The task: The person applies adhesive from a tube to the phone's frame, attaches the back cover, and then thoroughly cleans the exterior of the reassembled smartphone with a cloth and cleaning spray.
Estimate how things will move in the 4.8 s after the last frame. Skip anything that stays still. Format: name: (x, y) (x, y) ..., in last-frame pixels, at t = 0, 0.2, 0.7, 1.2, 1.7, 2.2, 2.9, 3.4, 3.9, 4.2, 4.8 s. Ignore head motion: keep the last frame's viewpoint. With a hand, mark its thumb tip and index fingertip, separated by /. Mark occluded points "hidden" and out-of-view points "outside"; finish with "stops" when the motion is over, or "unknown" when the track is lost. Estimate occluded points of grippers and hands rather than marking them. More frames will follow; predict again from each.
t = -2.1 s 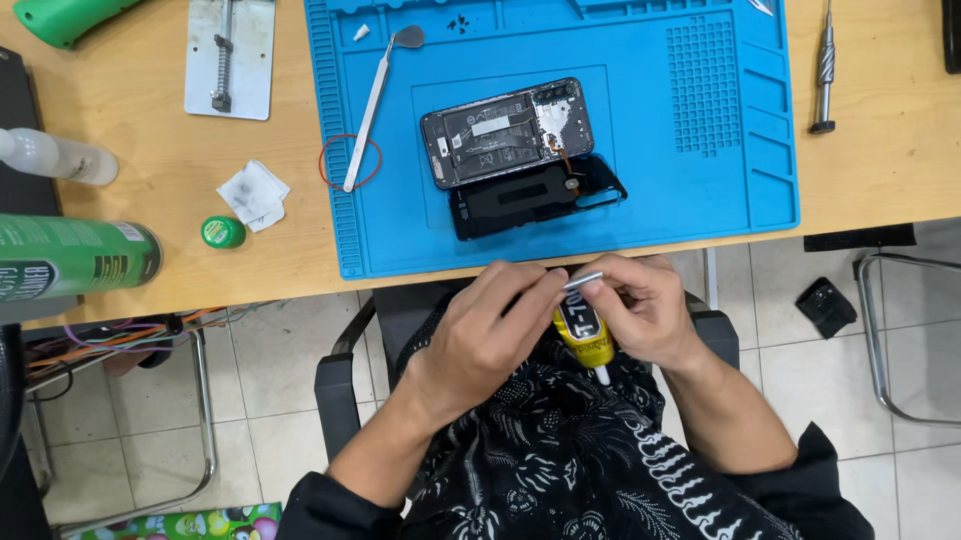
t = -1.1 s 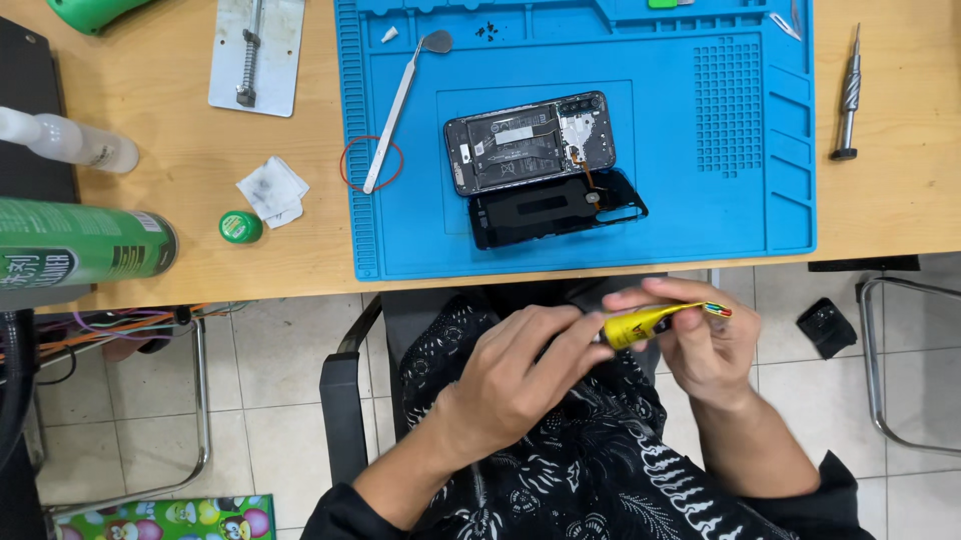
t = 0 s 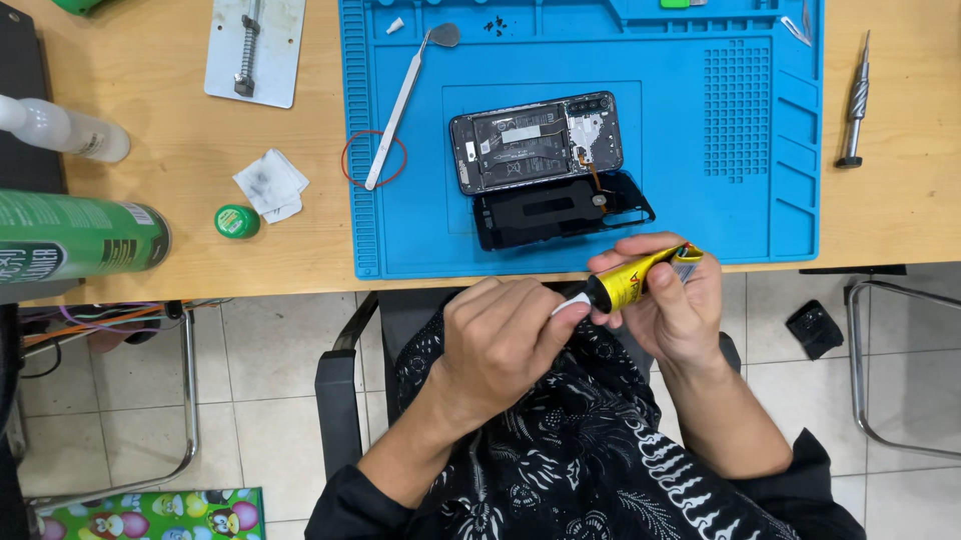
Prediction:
yellow adhesive tube: (635, 279) (700, 221) (637, 94) (611, 162) (662, 174) (495, 53) (482, 59) (481, 63) (491, 67) (497, 62) (528, 61)
white tube cap with pin: (574, 303) (440, 289) (440, 167) (414, 154) stops
left hand: (586, 305)/(556, 318) (406, 282)/(447, 324) (432, 177)/(434, 150) (532, 197)/(530, 190) (337, 222)/(358, 224) (392, 219)/(388, 260) (409, 212)/(401, 247) stops
right hand: (658, 266)/(624, 249) (729, 207)/(691, 191) (655, 70)/(625, 72) (640, 152)/(599, 139) (697, 166)/(679, 146) (484, 43)/(477, 47) (464, 54)/(462, 55) (463, 57)/(460, 60) (478, 57)/(472, 58) (480, 51)/(474, 61) (515, 50)/(508, 51)

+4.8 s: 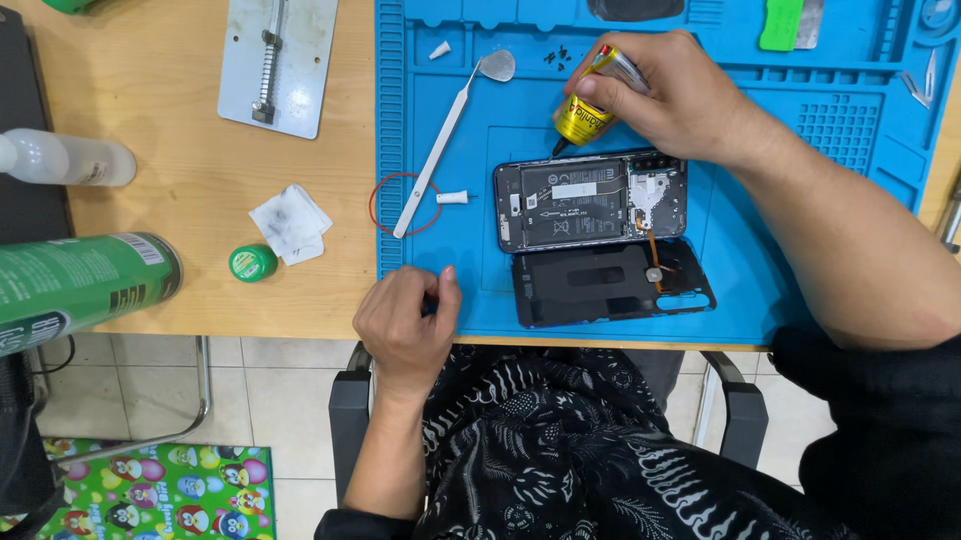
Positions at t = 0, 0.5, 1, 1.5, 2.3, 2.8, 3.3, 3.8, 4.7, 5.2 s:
yellow adhesive tube: (593, 99) (624, 98) (659, 94) (701, 95) (752, 128) (744, 182) (748, 209) (742, 238) (573, 175) (504, 193)
right hand: (581, 89)/(569, 81) (611, 85)/(599, 83) (648, 82)/(635, 77) (694, 84)/(680, 77) (752, 113)/(741, 107) (743, 174)/(739, 157) (739, 194)/(735, 182) (730, 222)/(729, 211) (555, 172)/(543, 160) (474, 196)/(492, 189)

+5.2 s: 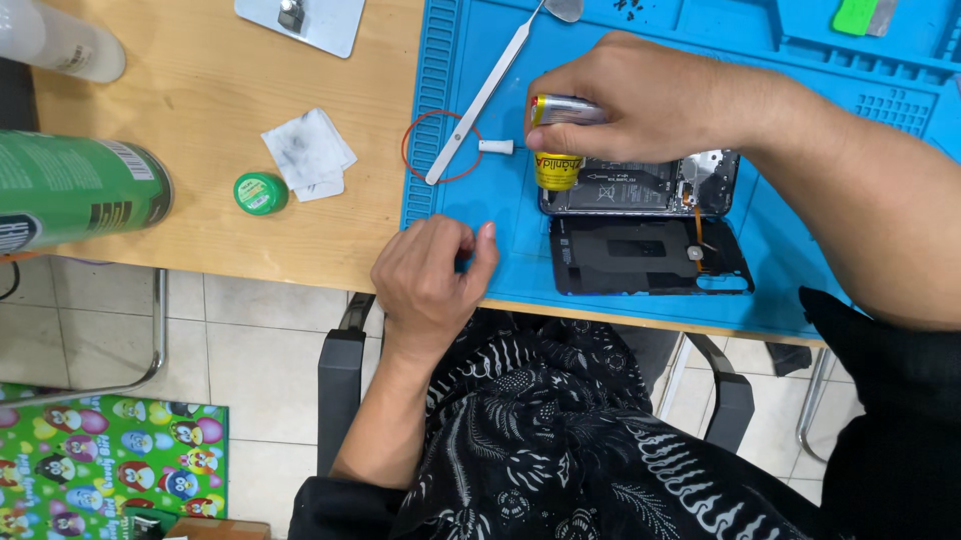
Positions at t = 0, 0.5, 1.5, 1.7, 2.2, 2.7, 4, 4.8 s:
yellow adhesive tube: (559, 145) (548, 145) (550, 98) (555, 77) (566, 52) (655, 61) (625, 243) (675, 253)
right hand: (529, 143)/(543, 142) (518, 151)/(539, 138) (526, 93)/(529, 83) (534, 67)/(532, 58) (545, 39)/(541, 15) (645, 48)/(626, 37) (631, 240)/(599, 216) (684, 237)/(649, 229)

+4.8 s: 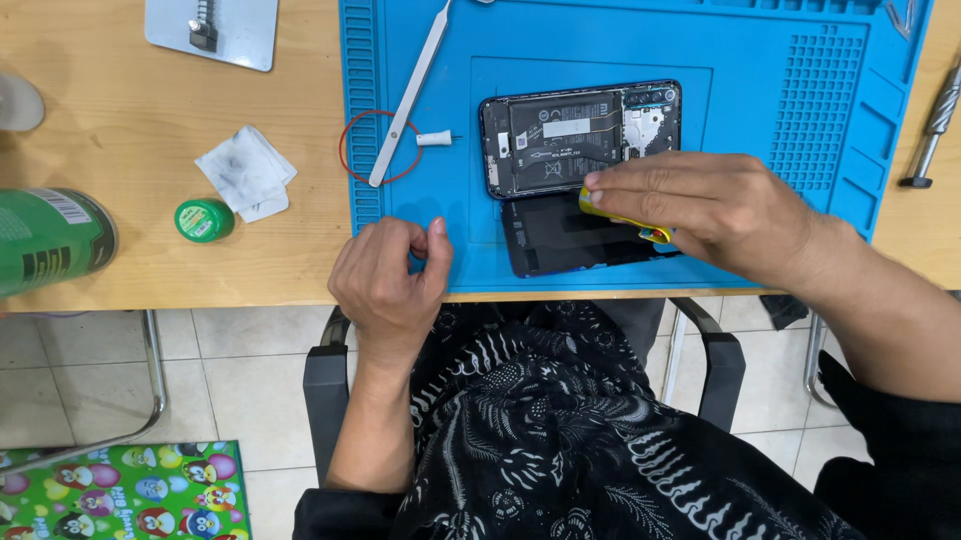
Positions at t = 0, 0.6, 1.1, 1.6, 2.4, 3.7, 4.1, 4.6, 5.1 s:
yellow adhesive tube: (623, 218) (665, 215) (689, 207) (772, 167) (718, 186) (746, 194) (767, 179) (925, 167) (863, 59)
left hand: (431, 218)/(420, 255) (432, 218)/(420, 256) (430, 216)/(419, 257) (431, 215)/(419, 256) (431, 214)/(422, 252) (427, 214)/(418, 257) (427, 214)/(418, 258) (418, 207)/(417, 215) (436, 214)/(432, 251)
right hand: (631, 201)/(593, 197) (674, 197)/(636, 193) (715, 191)/(664, 185) (764, 162)/(755, 144) (701, 178)/(693, 162) (733, 193)/(723, 178) (760, 174)/(748, 163) (888, 186)/(946, 136) (852, 63)/(840, 22)

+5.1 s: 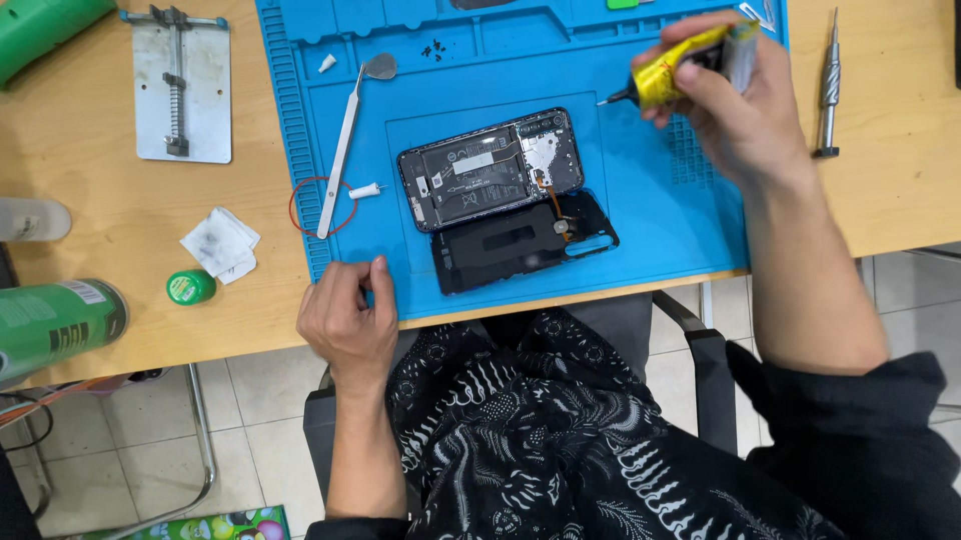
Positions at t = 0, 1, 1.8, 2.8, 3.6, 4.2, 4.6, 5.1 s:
yellow adhesive tube: (688, 66) (578, 87) (597, 86) (616, 80) (588, 84) (567, 87) (560, 93) (566, 87)
right hand: (678, 72)/(663, 41) (555, 79)/(551, 82) (573, 76)/(567, 83) (594, 67)/(589, 76) (933, 3)/outside (542, 73)/(537, 91) (530, 78)/(528, 97) (543, 66)/(537, 85)

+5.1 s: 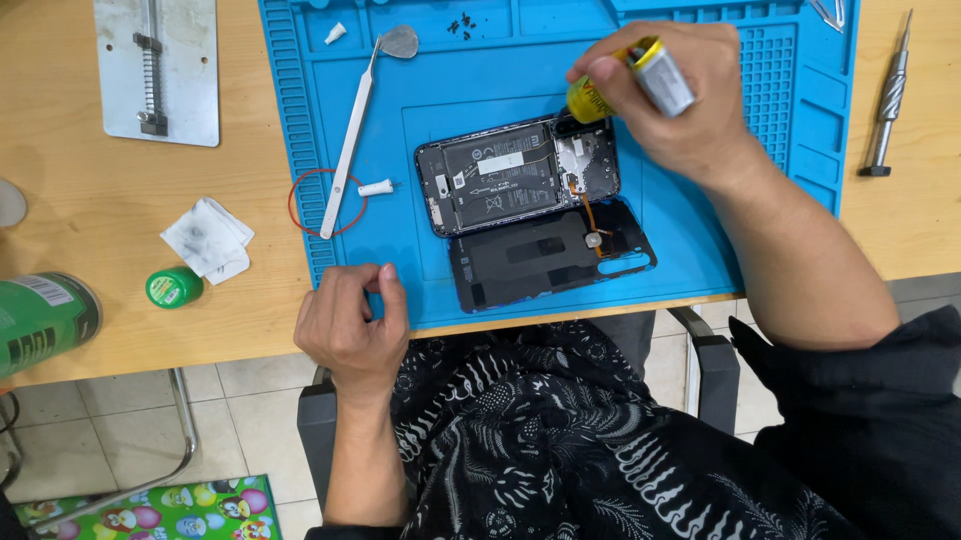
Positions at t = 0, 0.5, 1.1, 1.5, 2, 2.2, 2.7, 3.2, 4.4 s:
yellow adhesive tube: (617, 84) (737, 126) (872, 172) (836, 284) (785, 221) (715, 138) (674, 134) (673, 137) (671, 144)
white tube cap with pin: (375, 187) (375, 187) (375, 182) (474, 328) (444, 310) (370, 278) (376, 272) stops
left hand: (378, 263)/(383, 284) (371, 251)/(359, 235) (370, 187)/(367, 184) (466, 339)/(471, 307) (450, 322)/(447, 302) (371, 285)/(370, 270) (376, 273)/(374, 263) stops
right hand: (596, 58)/(582, 78) outside (867, 176)/(861, 136) (842, 298)/(819, 246) (764, 228)/(776, 174) (726, 121)/(671, 117) (670, 109)/(632, 123) (669, 112)/(630, 126) (669, 115)/(630, 132)

